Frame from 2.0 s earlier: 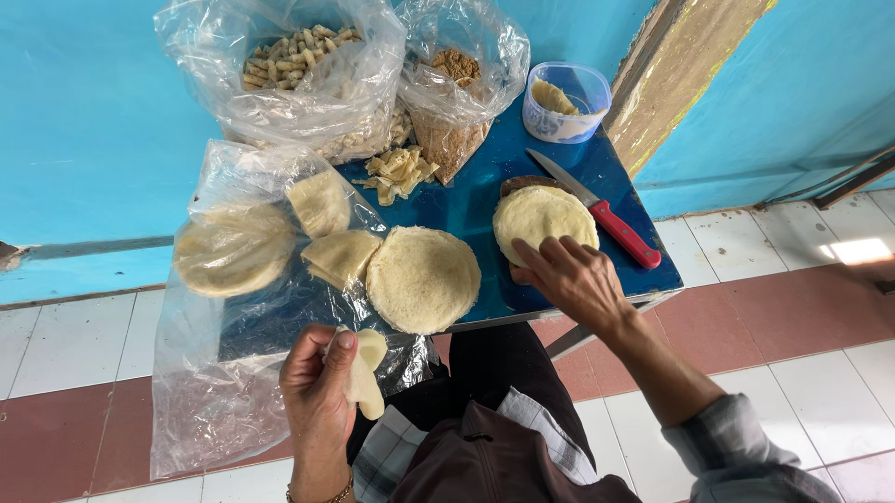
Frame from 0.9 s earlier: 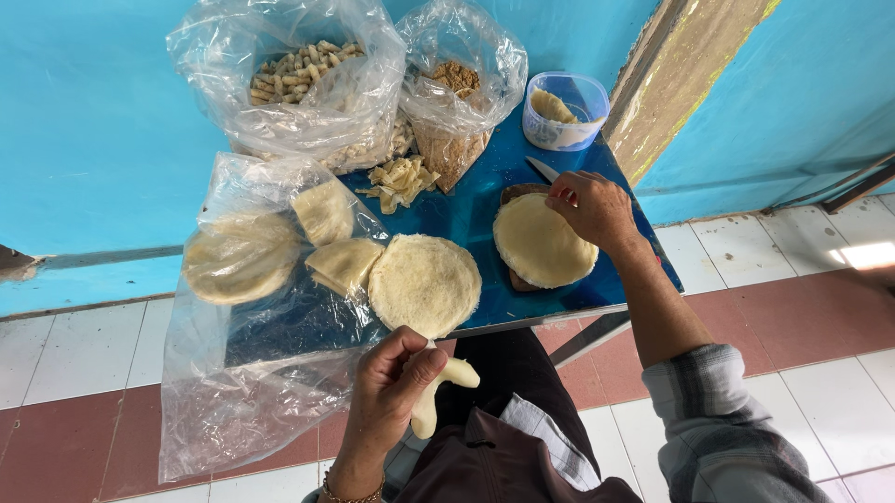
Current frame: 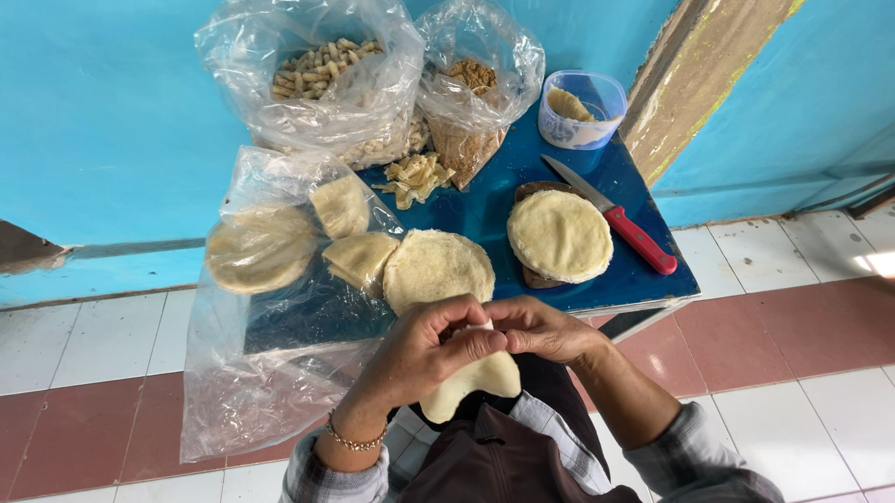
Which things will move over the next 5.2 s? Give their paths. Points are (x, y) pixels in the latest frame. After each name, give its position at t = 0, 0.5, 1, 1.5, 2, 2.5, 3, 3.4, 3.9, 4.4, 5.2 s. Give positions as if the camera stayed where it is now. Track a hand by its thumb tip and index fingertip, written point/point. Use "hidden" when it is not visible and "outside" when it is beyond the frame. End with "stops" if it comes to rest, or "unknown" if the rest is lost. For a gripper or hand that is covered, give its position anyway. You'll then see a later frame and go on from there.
thin round pastry wrapper: (473, 374) (534, 278) (561, 235) stops
stack of round pastry wrappers: (439, 275) (439, 275) (439, 275) (439, 275) (439, 275) (432, 272) (440, 270) (438, 264) (442, 268) (445, 271) (455, 284)
left hand: (499, 340)/(480, 349) (535, 244)/(530, 247) (551, 188)/(541, 194) (535, 198)/(531, 185) (407, 275)/(403, 271) (414, 314)/(403, 293) (427, 305)/(422, 301) (415, 294)/(423, 300) (419, 298)/(419, 296) (435, 305)/(436, 298) (427, 298)/(428, 296)
right hand: (507, 343)/(468, 328) (573, 250)/(572, 247) (579, 203)/(585, 204) (579, 211)/(586, 201) (534, 273)/(539, 262) (440, 323)/(439, 307) (440, 311)/(443, 303) (426, 294)/(434, 285) (438, 290)/(441, 285) (433, 291)/(448, 284) (448, 301)/(456, 295)

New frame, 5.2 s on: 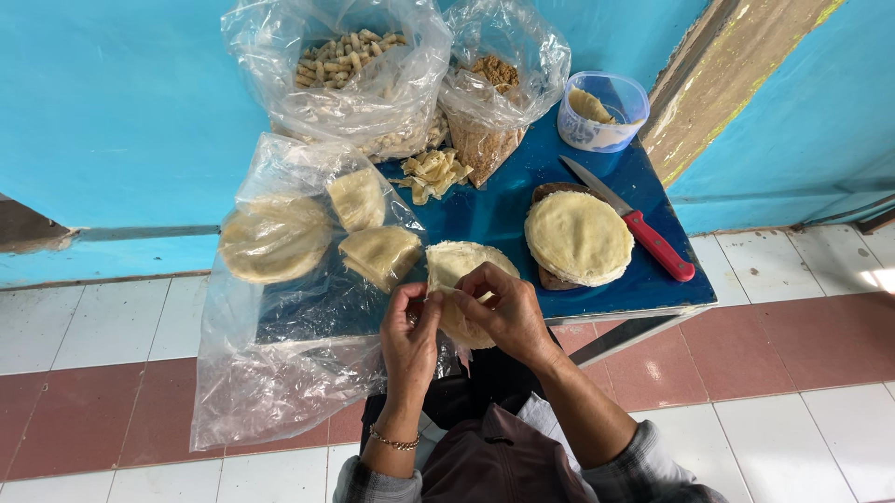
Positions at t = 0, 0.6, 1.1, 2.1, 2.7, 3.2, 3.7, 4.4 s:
thin round pastry wrapper: (470, 279) (478, 295) (467, 296) (468, 289) (482, 275) (511, 263) (574, 246) (601, 238)
stack of round pastry wrappers: (470, 282) (475, 298) (462, 298) (456, 292) (447, 273) (423, 268) stops
left hand: (437, 295)/(438, 293) (454, 300)/(453, 297) (440, 292)/(436, 289) (432, 276)/(438, 273) (406, 281)/(414, 275) (372, 275)/(379, 274) (421, 248)/(410, 223) (567, 223)/(560, 216)
right hand: (458, 300)/(466, 294) (467, 296)/(480, 287) (479, 283)/(485, 274) (486, 273)/(494, 274) (496, 239)/(507, 241) (555, 223)/(564, 230) (574, 203)/(576, 203) (624, 202)/(626, 205)

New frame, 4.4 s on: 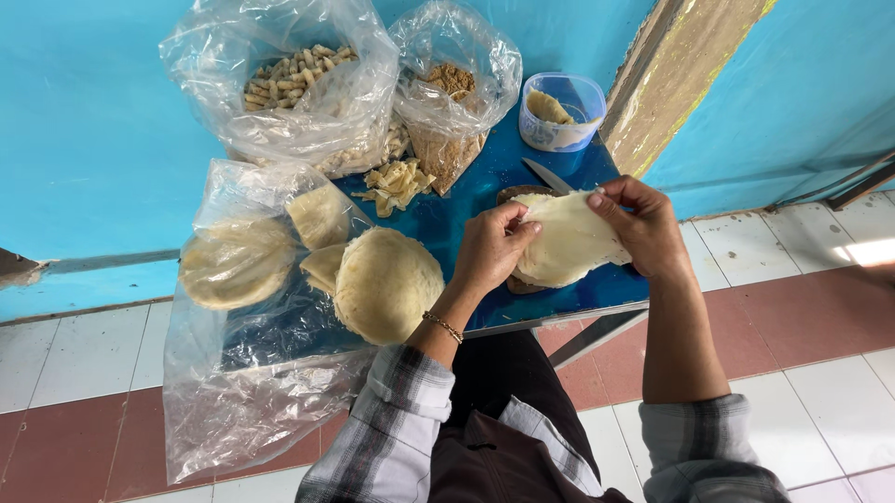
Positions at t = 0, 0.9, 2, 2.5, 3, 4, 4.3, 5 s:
thin round pastry wrapper: (571, 236) (545, 240) stops
thin round pastry wrapper: (389, 285) (389, 285) (405, 277) (409, 278) (410, 297) (415, 279) (416, 291) (462, 256)
stack of round pastry wrappers: (389, 288) (389, 288) (407, 279) (411, 281) (411, 280) (412, 282) (409, 296) (396, 291)
left hand: (537, 223)/(530, 217) (510, 226)/(501, 214) (394, 313)/(379, 295) (406, 317)/(379, 295) (404, 312)/(382, 289) (418, 312)/(393, 278) (408, 304)/(386, 276) (364, 281)/(360, 268)
right hand: (591, 199)/(593, 202) (549, 201)/(560, 192) (409, 328)/(414, 312) (418, 309)/(421, 305) (420, 289)/(423, 288) (400, 294)/(418, 270) (415, 274)/(426, 265) (486, 215)/(497, 209)

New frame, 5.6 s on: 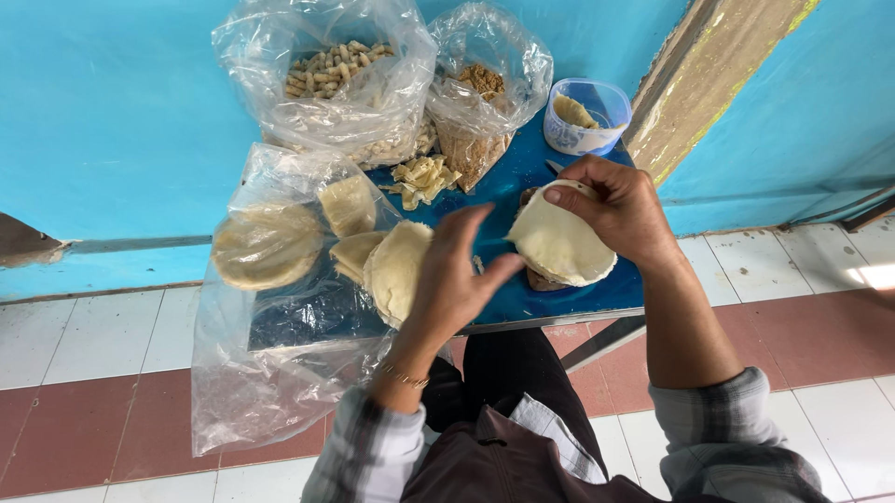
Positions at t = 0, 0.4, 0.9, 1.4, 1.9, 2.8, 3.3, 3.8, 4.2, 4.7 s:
thin round pastry wrapper: (561, 238) (597, 227) (572, 236) (568, 237) stops
thin round pastry wrapper with torn edge: (400, 271) (400, 271) (400, 271) (400, 271) (400, 271) (429, 268) (431, 274) stops
stack of round pastry wrappers: (400, 274) (400, 274) (400, 274) (400, 274) (400, 274) (429, 271) (428, 275) (418, 273) (421, 281) (415, 278)
left hand: (515, 257)/(487, 206) (560, 215)/(559, 203) (535, 211)/(530, 211) (522, 215)/(516, 201) (373, 297)/(361, 288) (417, 311)/(401, 290) (417, 309)/(401, 287) (426, 308)/(402, 289) (410, 297)/(397, 274) (408, 287)/(392, 265)
right hand: (550, 194)/(559, 189) (592, 200)/(593, 200) (568, 205)/(577, 204) (570, 203)/(581, 189) (450, 299)/(453, 285) (426, 306)/(437, 294) (431, 289)/(435, 269) (434, 285)/(442, 277) (433, 270)/(444, 256) (436, 292)/(452, 267)

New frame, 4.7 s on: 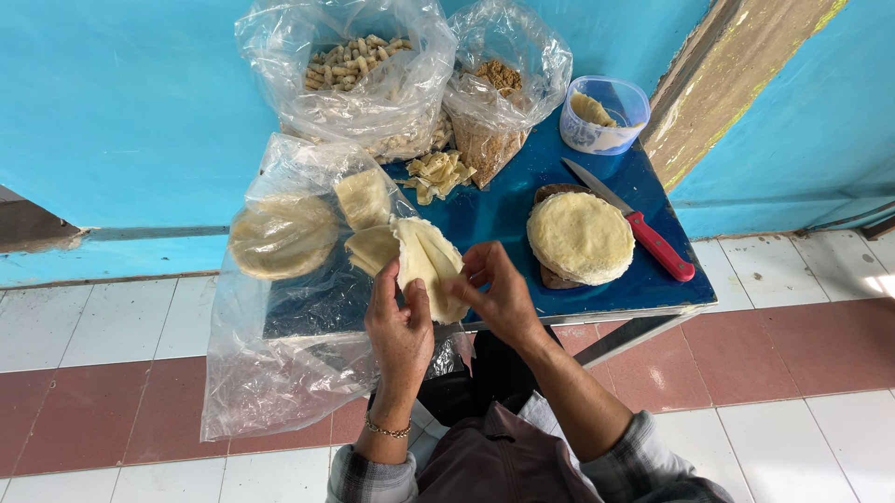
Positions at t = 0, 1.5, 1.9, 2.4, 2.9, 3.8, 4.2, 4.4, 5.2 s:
thin round pastry wrapper with torn edge: (438, 272) (494, 245) (514, 188) (560, 227) (596, 244) (569, 243) stops
stack of round pastry wrappers: (427, 272) (407, 285) (409, 268) stops
left hand: (419, 282)/(404, 259) (386, 278)/(403, 224) (392, 238)/(420, 209) (547, 207)/(545, 190) (572, 214)/(578, 203) (530, 220)/(528, 213) (524, 223)/(519, 208) (522, 224)/(517, 213) (537, 240)/(524, 205)
right hand: (447, 288)/(463, 264) (492, 212)/(492, 196) (502, 163)/(504, 148) (561, 214)/(549, 179) (626, 224)/(622, 227) (586, 213)/(593, 209) (591, 212)/(599, 207) stops

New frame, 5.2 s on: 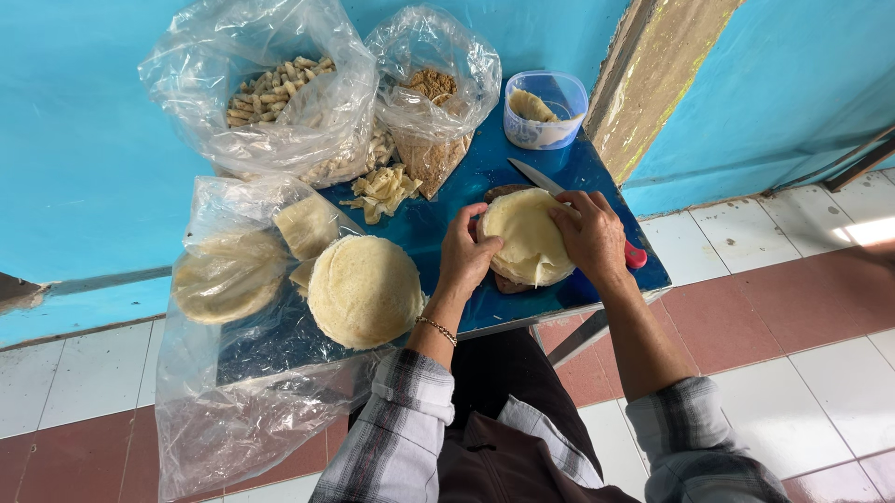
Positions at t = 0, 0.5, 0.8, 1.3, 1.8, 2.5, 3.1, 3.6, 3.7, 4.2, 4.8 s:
thin round pastry wrapper: (365, 291) (365, 291) (365, 291) (395, 299) (410, 308) (427, 313) (429, 322) (422, 311) (429, 325) (454, 276) (535, 228)
stack of round pastry wrappers: (365, 293) (365, 293) (365, 293) (394, 304) (409, 311) (424, 316) (426, 325) (418, 318) (425, 334) (402, 322) (352, 336)
left hand: (501, 239)/(485, 205) (459, 273)/(442, 246) (347, 311)/(337, 304) (361, 308)/(377, 305) (391, 319)/(397, 311) (417, 321)/(417, 311) (409, 328)/(408, 322) (406, 337)/(405, 330) (411, 354)/(414, 328) (386, 315)/(383, 304) (331, 330)/(323, 319)
right hand: (551, 211)/(560, 196) (529, 280)/(533, 260) (416, 336)/(410, 312) (406, 343)/(412, 320) (405, 330)/(416, 305) (440, 315)/(443, 304) (450, 295)/(455, 287) (427, 286)/(434, 258) (423, 290)/(432, 275) (475, 247)/(489, 247) (517, 173)/(524, 168)

